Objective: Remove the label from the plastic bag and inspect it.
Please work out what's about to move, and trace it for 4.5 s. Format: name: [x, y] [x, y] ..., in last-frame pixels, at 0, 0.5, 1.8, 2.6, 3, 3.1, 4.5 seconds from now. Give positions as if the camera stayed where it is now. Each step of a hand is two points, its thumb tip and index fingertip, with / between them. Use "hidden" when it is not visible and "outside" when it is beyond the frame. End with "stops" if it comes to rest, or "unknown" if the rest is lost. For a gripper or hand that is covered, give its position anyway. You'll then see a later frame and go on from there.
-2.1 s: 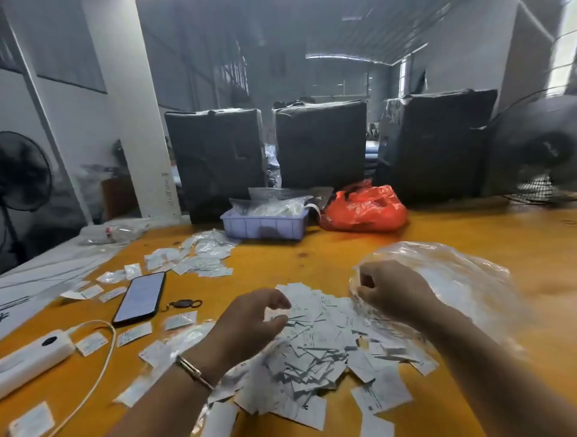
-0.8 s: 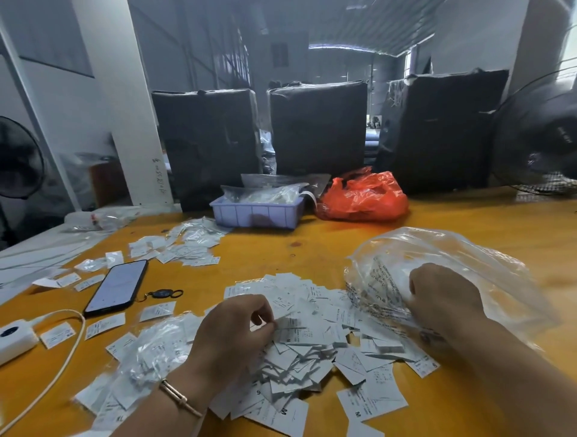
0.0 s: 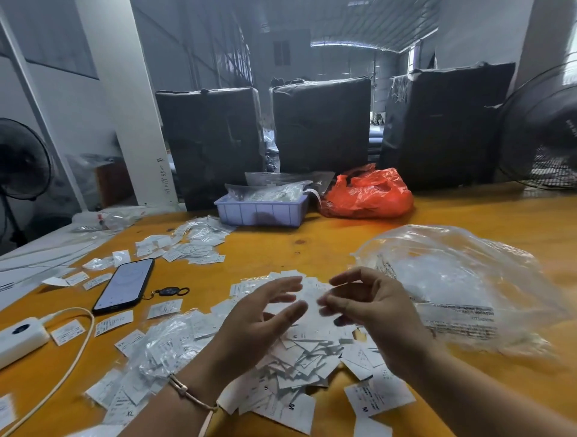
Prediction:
white paper label, size S: hidden hidden hidden [317, 291] [322, 287] [317, 303] [326, 288]
small clear plastic bag: [312, 298] [283, 305] [279, 303] [291, 309] [298, 314] [304, 317] [305, 318]
left hand: [310, 301]/[305, 276] [279, 296]/[270, 308] [271, 298]/[271, 299] [284, 317]/[278, 312] [293, 310]/[294, 317] [304, 318]/[299, 325] [302, 315]/[298, 317]
right hand: [326, 298]/[331, 282] [303, 318]/[302, 297] [291, 316]/[288, 290] [322, 299]/[329, 295] [334, 297]/[316, 282] [314, 300]/[304, 306] [334, 285]/[322, 273]

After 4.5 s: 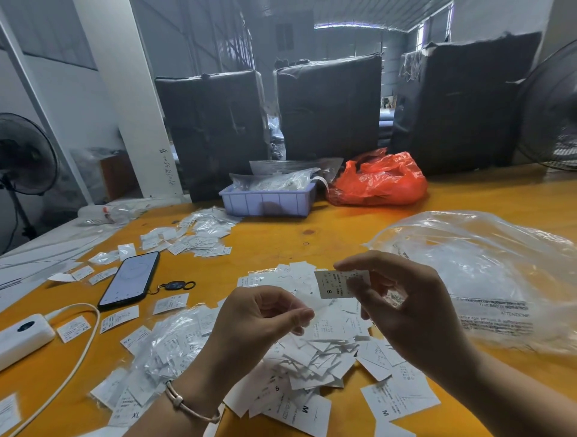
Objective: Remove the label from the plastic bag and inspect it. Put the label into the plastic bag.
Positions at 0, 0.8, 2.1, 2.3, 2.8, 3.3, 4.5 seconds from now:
white paper label, size S: [341, 284] [330, 302] [315, 329] [312, 332] [194, 341] hidden hidden
small clear plastic bag: [317, 315] [316, 325] [315, 325] [312, 329] [193, 338] hidden hidden
left hand: [314, 313]/[310, 315] [320, 321]/[316, 325] [309, 308]/[311, 300] [308, 306]/[306, 309] [203, 311]/[203, 312] [265, 288]/[265, 283] [289, 292]/[294, 299]
right hand: [350, 280]/[337, 267] [342, 292]/[329, 275] [329, 304]/[320, 300] [324, 308]/[326, 308] [342, 281]/[335, 298] [369, 271]/[370, 280] [444, 267]/[436, 279]

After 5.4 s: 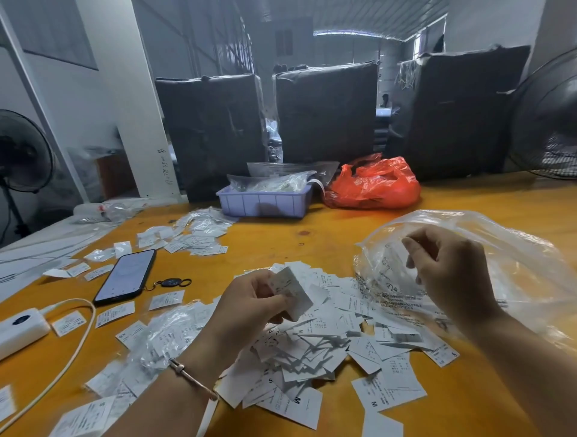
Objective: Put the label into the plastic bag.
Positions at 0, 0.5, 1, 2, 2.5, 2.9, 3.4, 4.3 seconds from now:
white paper label, size M: [292, 293] [312, 302] [314, 298] [327, 275] [320, 283] [323, 287] [334, 266] [352, 254]
small clear plastic bag: [397, 257] [334, 292] [325, 304] [320, 301] [321, 310] [321, 316] [311, 298] [309, 293]
left hand: [287, 301]/[295, 292] [309, 300]/[316, 288] [312, 296]/[319, 291] [313, 298]/[310, 268] [315, 312]/[313, 308] [321, 303]/[325, 309] [306, 292]/[298, 295] [305, 284]/[305, 288]
right hand: [406, 240]/[405, 249] [340, 289]/[346, 264] [318, 302]/[329, 307] [333, 297]/[332, 302] [327, 300]/[324, 310] [323, 312]/[328, 318] [340, 281]/[338, 293] [357, 260]/[363, 263]

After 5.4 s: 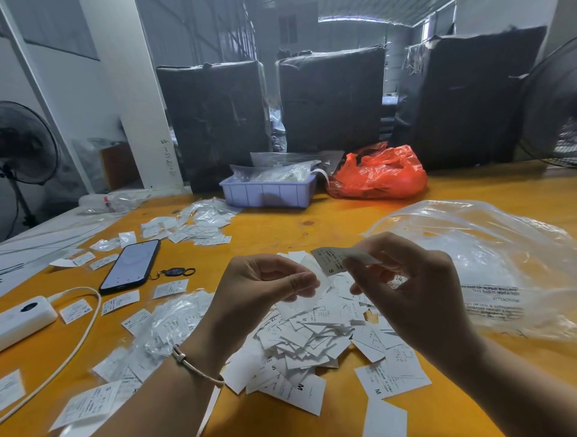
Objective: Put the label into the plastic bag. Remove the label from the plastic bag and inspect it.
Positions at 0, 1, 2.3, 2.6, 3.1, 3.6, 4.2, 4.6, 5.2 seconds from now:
white paper label, size M: [342, 259] [315, 282] [325, 314] [268, 312] hidden hidden hidden hidden hidden
small clear plastic bag: [311, 284] [310, 287] [325, 312] [268, 310] [200, 329] hidden hidden hidden hidden
small clear plastic bag: hidden hidden hidden hidden hidden hidden [377, 243] [327, 282] [310, 282]
left hand: [314, 276]/[315, 277] [318, 277]/[319, 279] [317, 288]/[324, 281] [270, 281]/[279, 284] [214, 311]/[217, 311] [306, 299]/[302, 284] [312, 310]/[314, 276] [330, 281]/[320, 259] [304, 268]/[296, 279]
right hand: [344, 259]/[346, 259] [340, 273]/[333, 262] [336, 284]/[335, 263] [342, 275]/[339, 263] [414, 265]/[422, 254] [433, 260]/[431, 266] [389, 237]/[392, 231] [336, 290]/[334, 267] [452, 256]/[433, 248]

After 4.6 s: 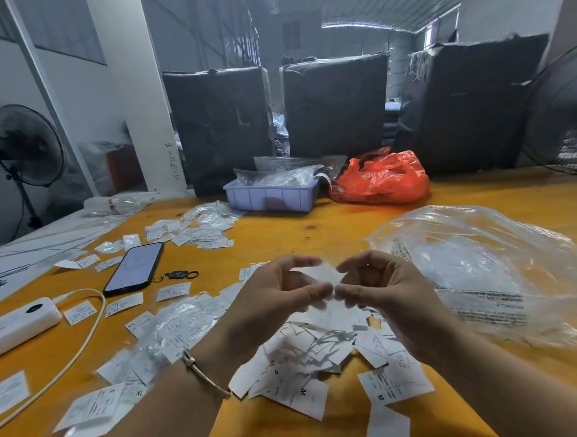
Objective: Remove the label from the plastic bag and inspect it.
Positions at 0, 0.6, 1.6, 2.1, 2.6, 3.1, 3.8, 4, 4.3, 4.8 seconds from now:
white paper label, size XS: hidden [327, 317] [316, 314] [331, 287] [336, 284] [356, 256] [368, 246] [374, 261] [359, 257] [351, 271]
small clear plastic bag: [330, 287] [313, 286] [308, 285] [316, 283] [321, 293] [317, 289] [320, 285] [322, 284] [323, 284] [323, 291]
left hand: [333, 286]/[323, 264] [307, 273]/[300, 283] [298, 286]/[304, 281] [313, 282]/[305, 280] [319, 299]/[309, 291] [310, 290]/[304, 291] [319, 294]/[314, 294] [322, 292]/[319, 293] [324, 295]/[321, 294] [324, 297]/[321, 295]
right hand: [339, 295]/[337, 271] [455, 262]/[436, 253] [314, 320]/[322, 308] [341, 280]/[328, 280] [337, 288]/[335, 287] [357, 270]/[361, 219] [359, 257]/[372, 258] [350, 269]/[356, 259] [356, 264]/[351, 261] [344, 278]/[339, 279]

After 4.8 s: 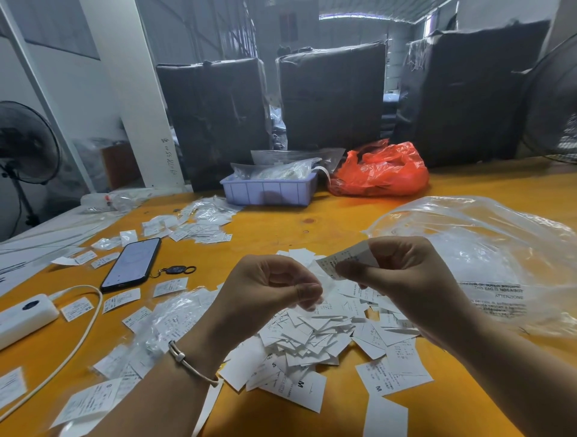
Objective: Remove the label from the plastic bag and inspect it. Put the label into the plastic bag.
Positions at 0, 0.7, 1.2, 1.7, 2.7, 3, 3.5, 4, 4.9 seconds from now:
white paper label, size XS: [347, 261] [352, 247] [343, 273] [341, 285] [351, 271] [356, 269] [368, 237] [356, 265] [333, 280]
small clear plastic bag: [320, 283] [322, 281] [323, 299] [321, 304] [324, 288] [329, 297] [331, 295] [333, 295] [326, 288]
left hand: [321, 289]/[318, 287] [322, 291]/[318, 290] [322, 301]/[321, 298] [317, 292]/[324, 293] [334, 300]/[321, 281] [325, 286]/[329, 283] [325, 296]/[326, 285] [326, 295]/[327, 286] [327, 285]/[330, 288]
right hand: [341, 269]/[335, 271] [357, 252]/[341, 249] [347, 272]/[338, 280] [343, 283]/[340, 295] [329, 282]/[334, 286] [330, 286]/[340, 284] [362, 242]/[357, 203] [353, 263]/[354, 265] [342, 270]/[338, 261]

